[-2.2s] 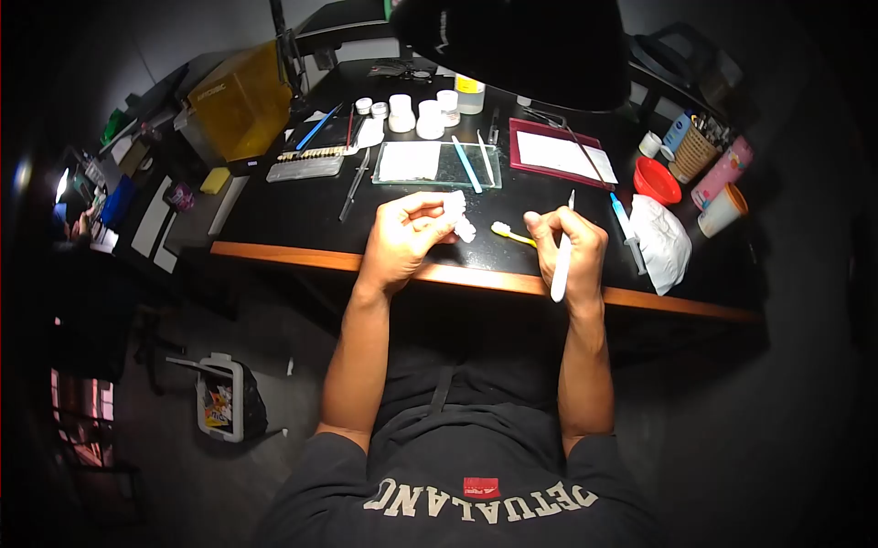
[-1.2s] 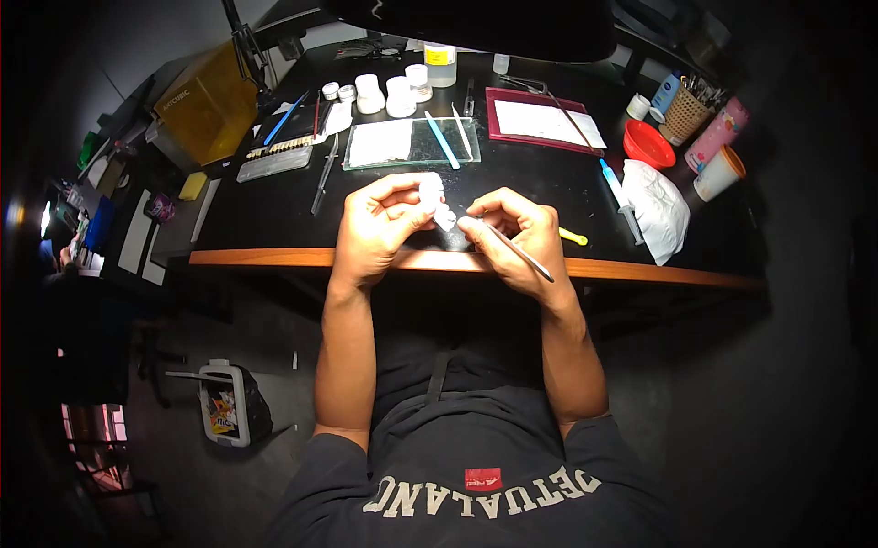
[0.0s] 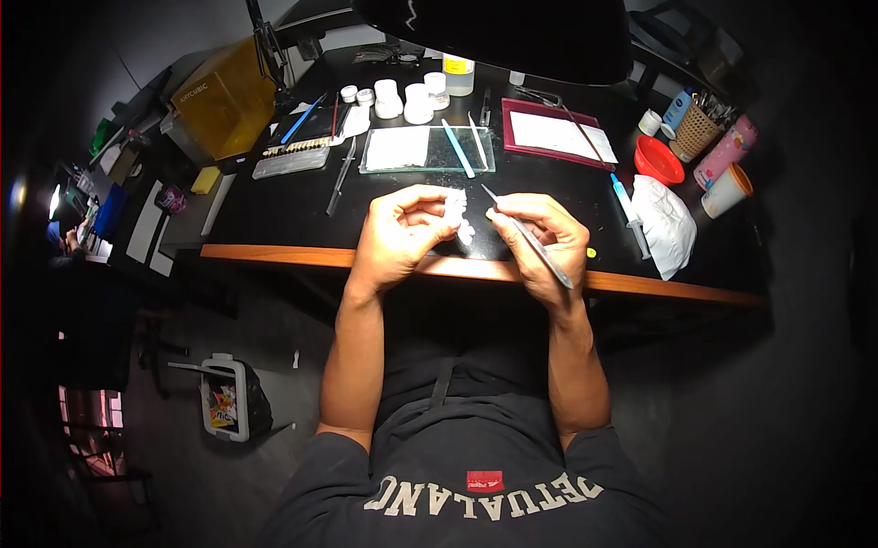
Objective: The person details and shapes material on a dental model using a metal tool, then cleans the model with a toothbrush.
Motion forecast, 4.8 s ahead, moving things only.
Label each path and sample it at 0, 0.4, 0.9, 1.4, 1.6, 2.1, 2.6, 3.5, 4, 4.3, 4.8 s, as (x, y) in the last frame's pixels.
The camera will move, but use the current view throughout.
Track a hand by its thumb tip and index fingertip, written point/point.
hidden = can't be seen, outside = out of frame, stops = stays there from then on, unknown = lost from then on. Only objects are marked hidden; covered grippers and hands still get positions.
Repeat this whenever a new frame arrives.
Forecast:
metal scalpel: (530, 240) (536, 250) (525, 258) (523, 259) (522, 260) (521, 266) stops
left hand: (458, 224)/(457, 194) (457, 225)/(457, 197) (458, 229)/(459, 204) (457, 234)/(457, 209) (457, 234)/(457, 210) stops
right hand: (496, 221)/(500, 206) (490, 221)/(500, 219) (479, 230)/(491, 235) (479, 234)/(491, 239) (479, 235)/(491, 241) (478, 242)/(491, 246) stops

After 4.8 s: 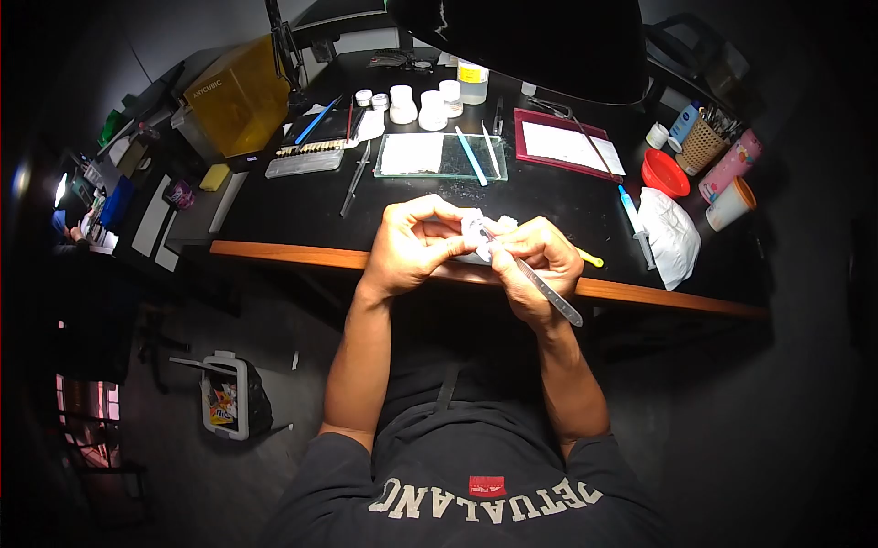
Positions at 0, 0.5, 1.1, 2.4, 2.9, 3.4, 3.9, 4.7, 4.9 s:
left hand: (472, 243)/(469, 222) (470, 242)/(470, 222) (470, 242)/(468, 214) (459, 224)/(456, 202) (458, 227)/(455, 205) (464, 230)/(454, 208) (466, 232)/(457, 209) (464, 229)/(458, 207) (460, 226)/(455, 206)

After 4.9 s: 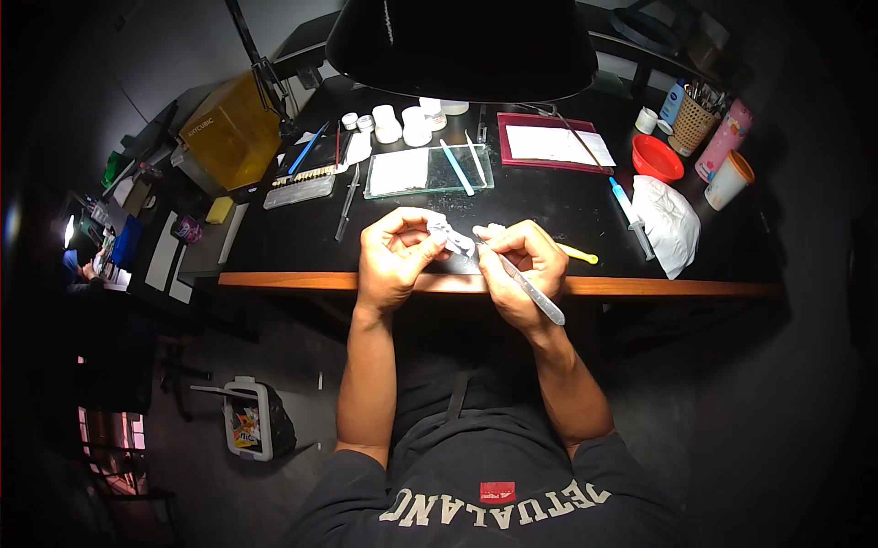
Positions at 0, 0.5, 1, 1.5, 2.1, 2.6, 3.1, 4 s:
small white dental model: (451, 238) (456, 240) (460, 235) (449, 233) (472, 245) (470, 247) (461, 243) (461, 243)
metal scalpel: (519, 279) (518, 278) (539, 262) (537, 252) (549, 276) (537, 277) (525, 263) (516, 271)
left hand: (443, 240)/(438, 220) (449, 242)/(443, 221) (455, 234)/(454, 223) (458, 237)/(454, 225) (458, 238)/(460, 236) (457, 246)/(459, 225) (455, 233)/(451, 223) (453, 242)/(450, 220)
right hand: (484, 247)/(491, 250) (485, 248)/(491, 250) (502, 236)/(507, 241) (497, 235)/(503, 241) (494, 245)/(502, 247) (493, 249)/(505, 252) (485, 241)/(494, 244) (486, 240)/(495, 244)

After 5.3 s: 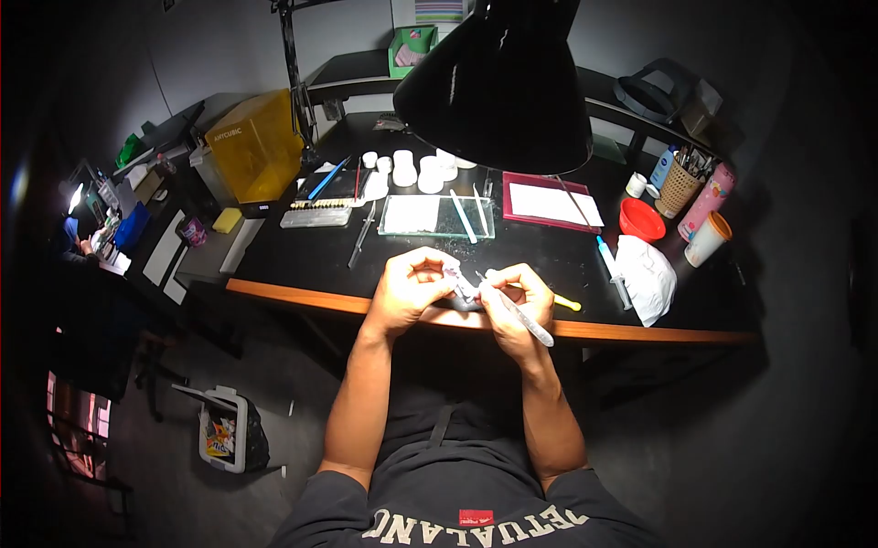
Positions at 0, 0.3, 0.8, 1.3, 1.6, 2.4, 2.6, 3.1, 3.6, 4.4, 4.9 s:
left hand: (454, 283)/(455, 268) (454, 281)/(455, 268) (452, 283)/(448, 269) (459, 287)/(455, 277) (461, 287)/(457, 278) (452, 287)/(456, 277) (451, 288)/(457, 276) (450, 291)/(461, 270) (469, 311)/(476, 270) (465, 308)/(473, 271) (465, 304)/(471, 271)
right hand: (481, 287)/(489, 287) (481, 284)/(487, 284) (490, 287)/(494, 282) (489, 302)/(497, 299) (486, 303)/(495, 303) (485, 304)/(494, 306) (487, 309)/(493, 308) (483, 308)/(490, 307) (483, 306)/(489, 303) (480, 310)/(487, 308) (479, 313)/(487, 310)

